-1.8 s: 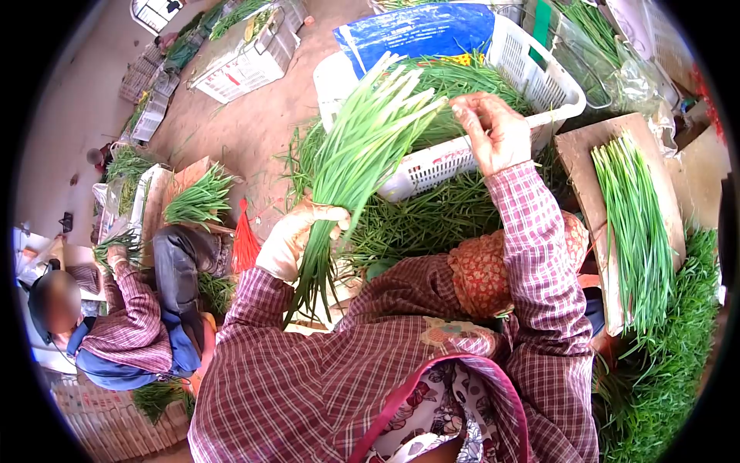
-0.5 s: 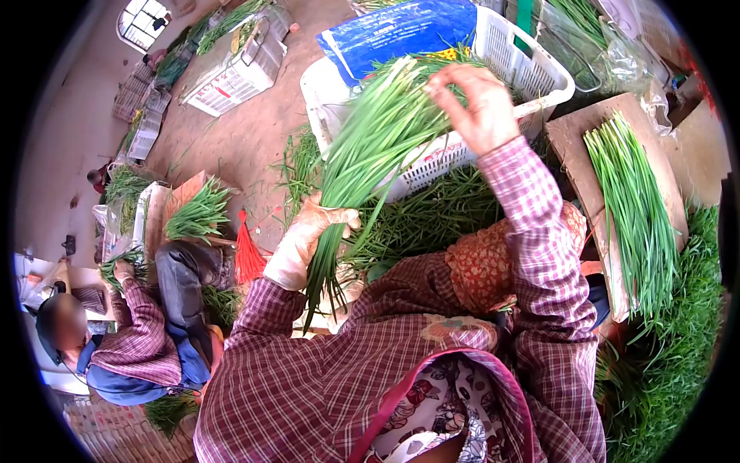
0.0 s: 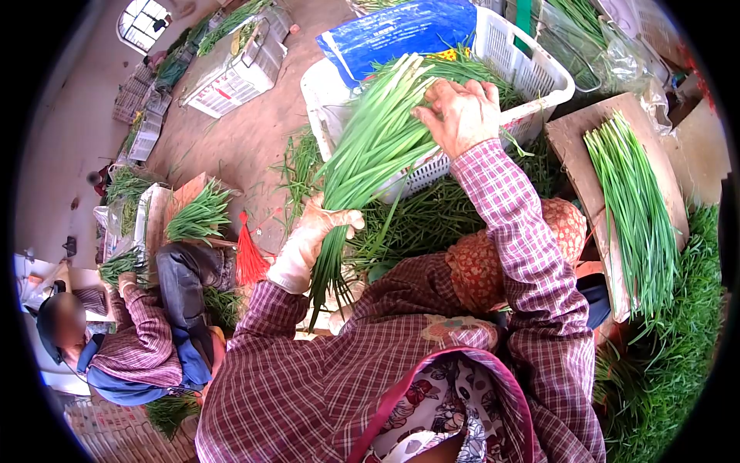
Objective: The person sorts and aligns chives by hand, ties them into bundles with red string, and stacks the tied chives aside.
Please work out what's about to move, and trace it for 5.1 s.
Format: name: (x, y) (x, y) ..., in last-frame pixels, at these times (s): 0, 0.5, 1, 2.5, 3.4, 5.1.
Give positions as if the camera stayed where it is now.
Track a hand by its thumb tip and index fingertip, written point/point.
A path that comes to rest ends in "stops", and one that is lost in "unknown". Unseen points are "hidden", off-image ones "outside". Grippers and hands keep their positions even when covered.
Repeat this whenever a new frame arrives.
bunch of green chives: (368, 156) (367, 159) (367, 160) (340, 163) stops
left hand: (358, 214)/(354, 197) (359, 215)/(355, 199) (358, 216)/(353, 199) (328, 216)/(335, 227) (326, 214)/(344, 223) (324, 219)/(334, 230)
right hand: (421, 112)/(433, 99) (418, 120)/(430, 104) (413, 120)/(430, 103) (475, 115)/(479, 99) (481, 152)/(473, 138) (473, 147)/(478, 124)

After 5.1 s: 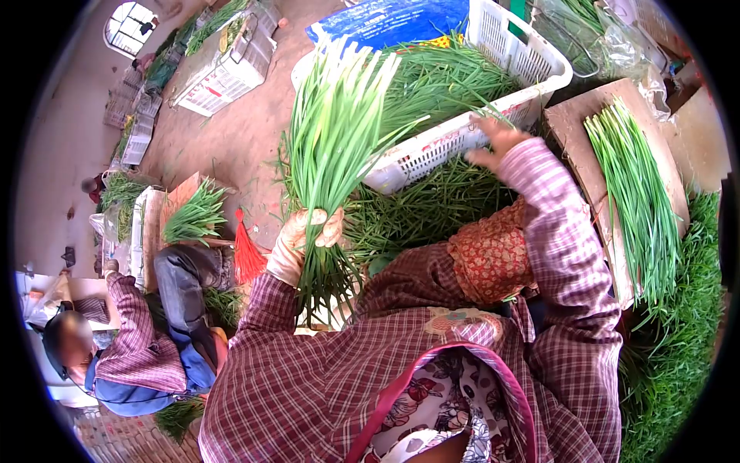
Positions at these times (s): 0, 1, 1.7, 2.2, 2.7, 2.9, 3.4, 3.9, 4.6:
bunch of green chives: (331, 156) (422, 154) (381, 167) (309, 79) (290, 55) (295, 59) (318, 77) (314, 77) (297, 88)
left hand: (320, 214)/(330, 224) (369, 242)/(393, 203) (381, 47)/(409, 34) outside (147, 1)/outside (142, 9)/outside outside (172, 10)/outside (157, 14)/(164, 2)
right hand: (473, 134)/(476, 110) (430, 102)/(409, 100) (355, 127)/(356, 114) (441, 157)/(446, 121) (464, 89)/(471, 87) (437, 36)/(434, 28) (359, 17)/(366, 10) (409, 44)/(411, 38) (508, 98)/(507, 90)

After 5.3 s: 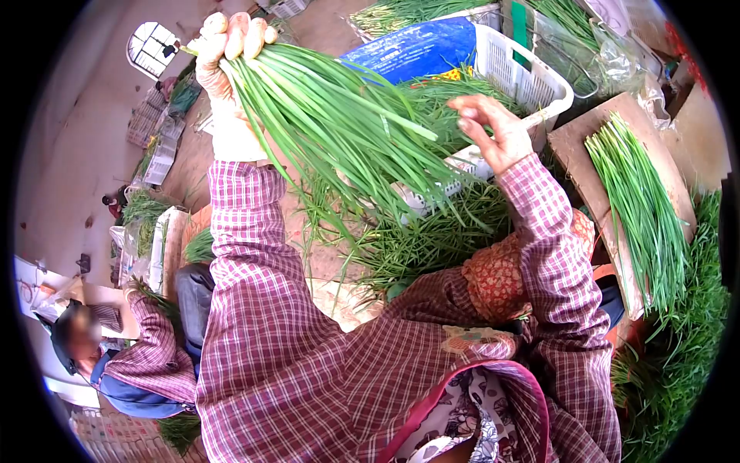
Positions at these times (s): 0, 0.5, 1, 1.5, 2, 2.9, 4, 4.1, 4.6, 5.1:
bunch of green chives: (332, 122) (328, 118) (288, 82) (394, 197) (397, 202) (376, 208) (378, 100) (380, 97) (372, 105) (368, 111)
left hand: (216, 41)/(220, 27) (199, 37)/(206, 25) (297, 1)/outside (461, 272)/(476, 264) (473, 258)/(475, 252) (454, 269)/(474, 259) (232, 41)/(235, 51) (231, 40)/(236, 50) (237, 31)/(237, 35) (232, 37)/(231, 36)
right hand: (462, 120)/(455, 107) (462, 154)/(462, 145) (484, 114)/(479, 91) (491, 161)/(495, 162) (463, 167)/(463, 160) (372, 161)/(373, 159) (529, 172)/(533, 158) (536, 159)/(540, 160) (461, 99)/(467, 96) (473, 106)/(480, 104)

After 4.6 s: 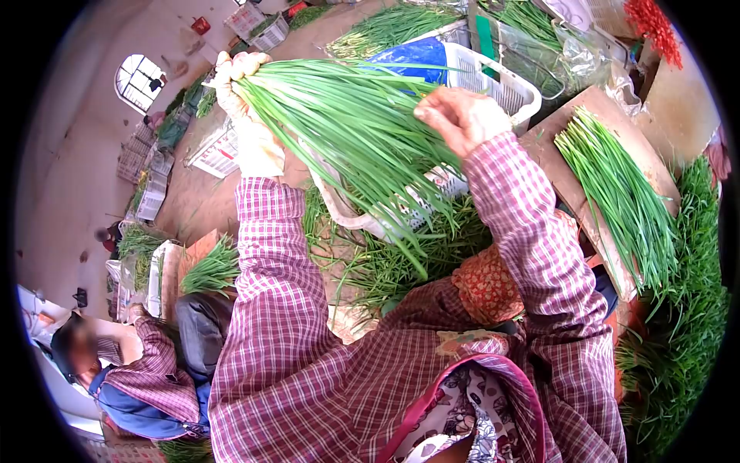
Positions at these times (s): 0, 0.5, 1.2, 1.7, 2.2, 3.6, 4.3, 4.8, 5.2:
bunch of green chives: (347, 127) (343, 133) (342, 135) (345, 136) (349, 131) (357, 139) (365, 137) (379, 126) (393, 109)
left hand: (225, 66)/(226, 69) (221, 71)/(221, 71) (225, 73)/(224, 70) (215, 87)/(213, 87) (225, 81)/(223, 83) (213, 84)/(208, 84) (233, 78)/(227, 78) (251, 50)/(253, 46) (289, 23)/(292, 9)
right hand: (422, 112)/(429, 109) (438, 119)/(446, 116) (402, 107)/(406, 106) (479, 132)/(482, 131) (398, 155)/(407, 153) (454, 109)/(455, 97) (455, 88)/(455, 91) (513, 133)/(522, 101) (479, 94)/(474, 86)

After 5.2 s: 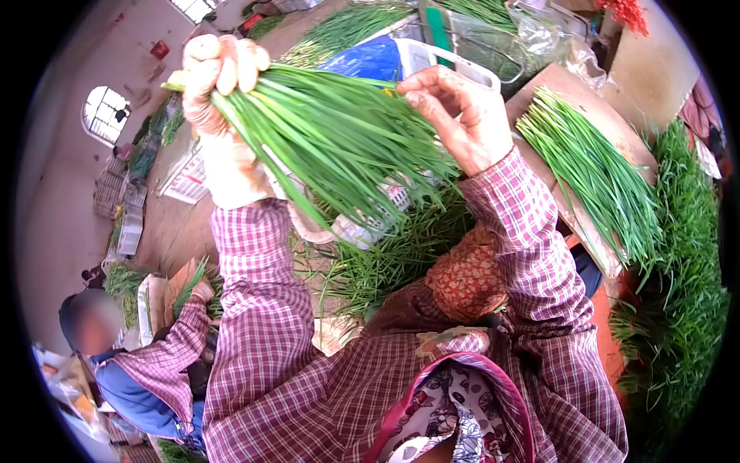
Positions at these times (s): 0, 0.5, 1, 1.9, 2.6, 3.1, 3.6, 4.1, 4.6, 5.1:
bunch of green chives: (324, 133) (313, 141) (304, 149) (325, 150) (678, 102) (598, 152) (602, 170) (612, 178) (620, 175) (610, 171)
stack of aligned green chives: (592, 168) (592, 168) (592, 168) (592, 168) (592, 168) (592, 168) (592, 168) (613, 187) (621, 180) (613, 172)
red string: hidden hidden hidden hidden (561, 208) (561, 208) (561, 208) (565, 206) (582, 170) (595, 139)
left hand: (209, 67)/(211, 52) (190, 85)/(192, 70) (199, 88)/(202, 84) (200, 73)/(208, 55) unknown
right hand: (417, 99)/(411, 90) (381, 118)/(373, 112) (361, 122)/(363, 111) (438, 142)/(451, 143) unknown

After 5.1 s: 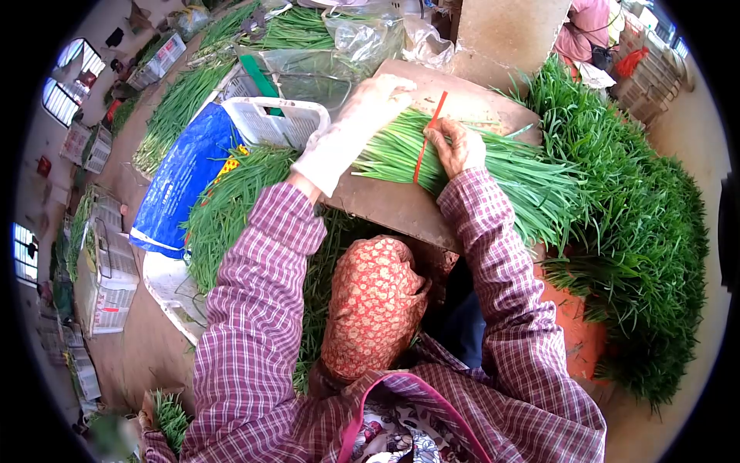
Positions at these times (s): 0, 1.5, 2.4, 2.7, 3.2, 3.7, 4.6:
bunch of green chives: (462, 162) (460, 177) (464, 183) (467, 182) (451, 181) (441, 183) (415, 211)
stack of aligned green chives: (462, 168) (473, 176) (478, 180) (481, 181) (463, 181) (447, 183) (397, 223)
red string: (429, 135) (403, 160) (398, 159) (396, 161) (396, 161) (388, 167) (382, 192)
left hand: (411, 105)/(412, 86) (423, 105)/(415, 107) (439, 138)/(424, 132) (428, 129)/(417, 127) (413, 129)/(415, 119) (391, 134)/(389, 133) (372, 169)/(371, 164)
right hand: (428, 132)/(433, 129) (406, 168)/(408, 157) (403, 168)/(406, 157) (401, 169)/(405, 159) (396, 173)/(400, 159) (391, 174)/(394, 161) (377, 181)/(382, 182)

